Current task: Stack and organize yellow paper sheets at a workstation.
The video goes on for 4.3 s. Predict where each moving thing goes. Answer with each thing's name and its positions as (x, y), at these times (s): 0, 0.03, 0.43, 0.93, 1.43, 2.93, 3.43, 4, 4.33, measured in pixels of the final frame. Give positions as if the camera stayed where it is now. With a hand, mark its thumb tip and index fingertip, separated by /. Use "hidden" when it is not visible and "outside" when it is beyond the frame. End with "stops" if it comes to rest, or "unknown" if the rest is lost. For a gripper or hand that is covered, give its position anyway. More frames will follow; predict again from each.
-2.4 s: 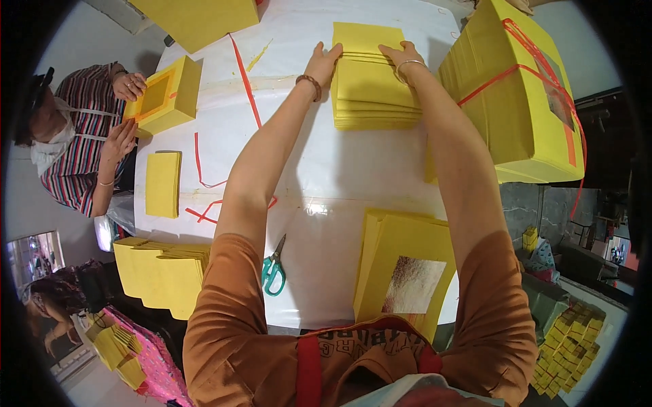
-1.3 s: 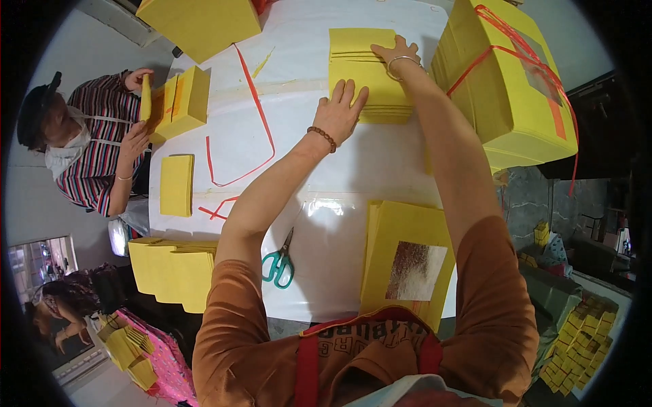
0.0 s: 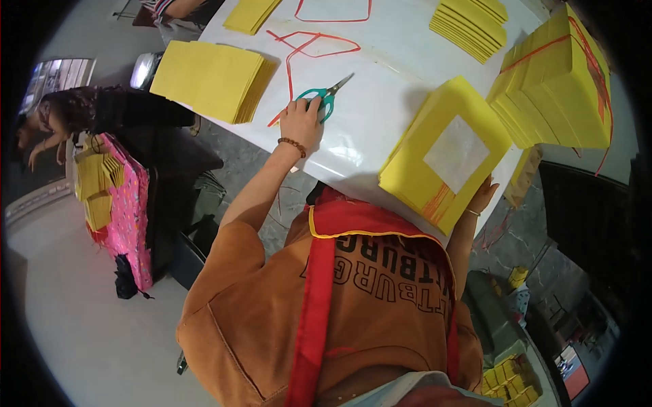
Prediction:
green-handled scissors: (322, 97) (321, 96) (234, 161) hidden hidden hidden hidden hidden hidden
stack of yellow sheets with silver foil: (446, 153) (446, 153) (447, 153) (450, 151) (451, 151) (453, 162) (458, 165) stops
left hand: (314, 118)/(318, 101) (315, 116)/(318, 99) (248, 164)/(231, 159) (283, 139)/(289, 138) (311, 140)/(304, 134) (389, 131)/(408, 118) (404, 159)/(413, 128) (423, 204)/(428, 192) (427, 196)/(424, 189)
right hand: (499, 184)/(487, 164) (499, 183)/(486, 163) (498, 177)/(486, 160) (495, 173)/(483, 159) (484, 172)/(481, 163) (494, 201)/(484, 172) (490, 212)/(485, 179) (475, 206)/(458, 191) (476, 205)/(457, 191)

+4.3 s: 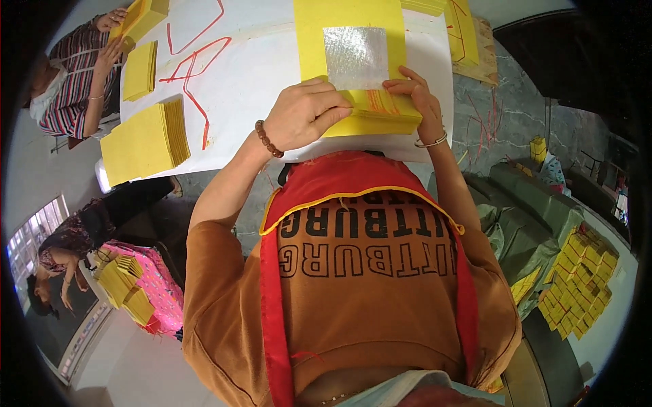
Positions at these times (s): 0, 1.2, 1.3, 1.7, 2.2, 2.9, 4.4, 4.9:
left hand: (347, 113)/(343, 108) (339, 100)/(339, 105) (339, 101)/(339, 106) (340, 107)/(341, 111) (339, 107)/(338, 110) (312, 102)/(339, 86) (355, 94)/(363, 59) (360, 108)/(367, 73)
right hand: (414, 90)/(390, 90) (429, 86)/(390, 85) (430, 86)/(390, 85) (429, 88)/(391, 89) (426, 89)/(391, 90) (398, 101)/(399, 83) (388, 89)/(399, 65) (370, 136)/(372, 103)

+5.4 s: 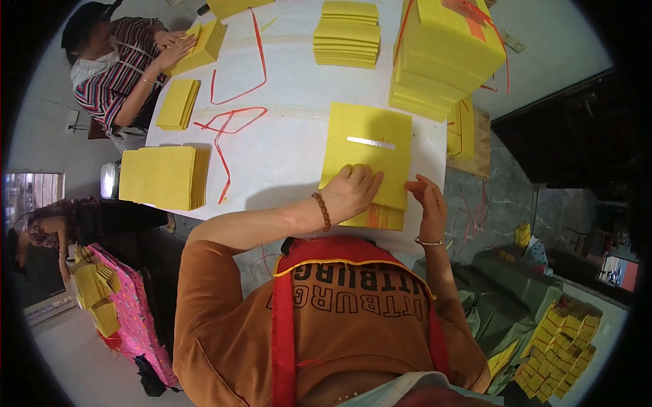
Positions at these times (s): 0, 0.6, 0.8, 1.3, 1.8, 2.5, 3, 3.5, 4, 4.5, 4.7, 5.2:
yellow foil paper sheets: (365, 174) (339, 79) (342, 88) stops
yellow foil paper sheets: hidden hidden hidden hidden hidden (371, 171) (369, 171) (371, 165) (376, 150) (374, 135) stops
left hand: (361, 196)/(378, 171) (335, 89)/(349, 72) (344, 104)/(352, 87) (350, 103)/(354, 86) (352, 229)/(365, 208) (357, 204)/(355, 204) (353, 199)/(352, 202) (348, 207)/(351, 201) (338, 160)/(338, 152) (343, 131)/(330, 138) (346, 124)/(334, 123) (363, 191)/(375, 154)
right hand: (425, 189)/(413, 178) (387, 201)/(392, 182) (381, 206)/(384, 185) (379, 202)/(381, 187) (390, 192)/(385, 185) (412, 183)/(389, 182) (393, 220)/(386, 190) (390, 202)/(387, 193) (401, 174)/(401, 166) (401, 149)/(406, 148) (401, 148)/(414, 144) (398, 152)/(412, 138)

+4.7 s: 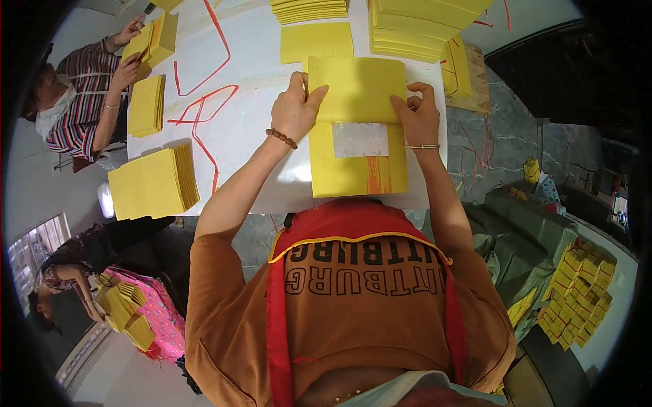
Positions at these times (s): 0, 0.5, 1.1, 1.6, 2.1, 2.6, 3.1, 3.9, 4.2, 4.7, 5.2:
yellow foil paper sheets: (357, 90) (353, 91) (355, 87) (317, 45) (320, 39) (314, 46) stops
yellow foil paper sheets: hidden hidden hidden hidden hidden hidden (356, 120) (356, 118) (359, 114) (356, 93) (355, 91)
left hand: (325, 84)/(311, 85) (358, 154)/(364, 111) (346, 107)/(365, 81) (315, 61)/(325, 40) (326, 53)/(329, 44) (352, 194)/(364, 174) (348, 160)/(348, 159) (348, 154)/(347, 159) (336, 174)/(344, 144) (316, 103)/(305, 116) (342, 114)/(341, 82)
right hand: (393, 99)/(407, 92) (390, 104)/(404, 87) (435, 116)/(422, 95) (409, 139)/(409, 114) (387, 155)/(384, 135) (385, 151)/(382, 136) (404, 134)/(386, 138) (404, 146)/(387, 139) (393, 145)/(389, 135) (392, 92)/(399, 104) (391, 88)/(401, 101)

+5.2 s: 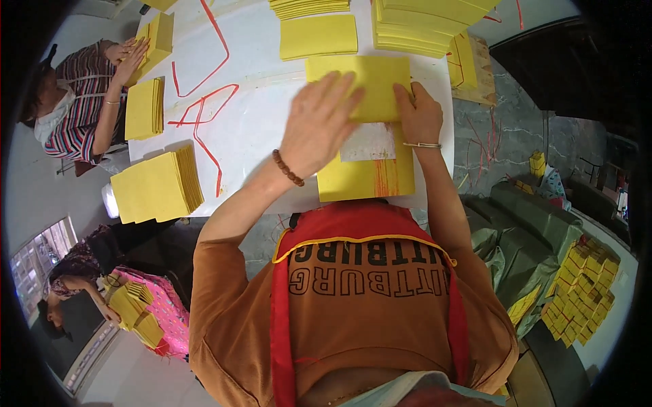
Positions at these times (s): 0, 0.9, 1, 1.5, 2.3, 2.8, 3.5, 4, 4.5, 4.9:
yellow foil paper sheets: (360, 90) (364, 75) (337, 32) (320, 39) stops
yellow foil paper sheets: hidden hidden hidden hidden hidden (365, 123) (364, 126) (363, 121) (368, 95) (360, 91)
left hand: (347, 116)/(345, 83) (336, 98)/(352, 72) (303, 54)/(316, 29) (315, 61)/(322, 37) (358, 186)/(371, 157) (365, 174)/(362, 168) (360, 165)/(358, 169) (359, 168)/(357, 160) (326, 107)/(316, 116) (322, 95)/(315, 95)
right hand: (397, 87)/(407, 99) (434, 114)/(434, 90) (415, 127)/(417, 101) (398, 139)/(396, 119) (393, 138)/(392, 117) (401, 131)/(394, 124) (414, 127)/(395, 125) (398, 157)/(388, 135) (397, 120)/(396, 108) (392, 100)/(412, 78)

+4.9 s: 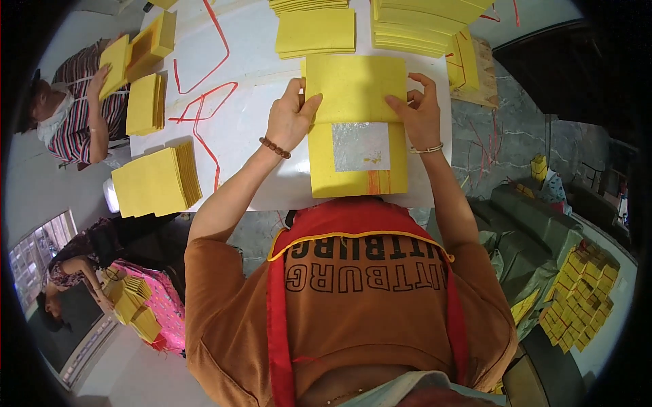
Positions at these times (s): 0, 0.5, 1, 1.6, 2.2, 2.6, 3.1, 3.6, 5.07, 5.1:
yellow foil paper sheets: (356, 90) (352, 91) (356, 91) (318, 36) stops
yellow foil paper sheets: hidden hidden hidden hidden hidden hidden (357, 122) (357, 122) (353, 92) (354, 92)
left hand: (317, 93)/(311, 94) (364, 152)/(373, 110) (352, 123)/(370, 94) (311, 39)/(330, 20) (308, 48)/(328, 24) (353, 191)/(363, 163) (351, 162)/(351, 164) (344, 147)/(348, 147) (363, 141)/(372, 104) (362, 139)/(372, 103)
right hand: (388, 99)/(408, 77) (389, 103)/(408, 79) (395, 143)/(396, 106) (390, 143)/(393, 112) (391, 141)/(381, 134) (389, 138)/(380, 133) (386, 138)/(379, 132) (393, 151)/(382, 140) (374, 156)/(373, 121) (374, 156)/(374, 121)

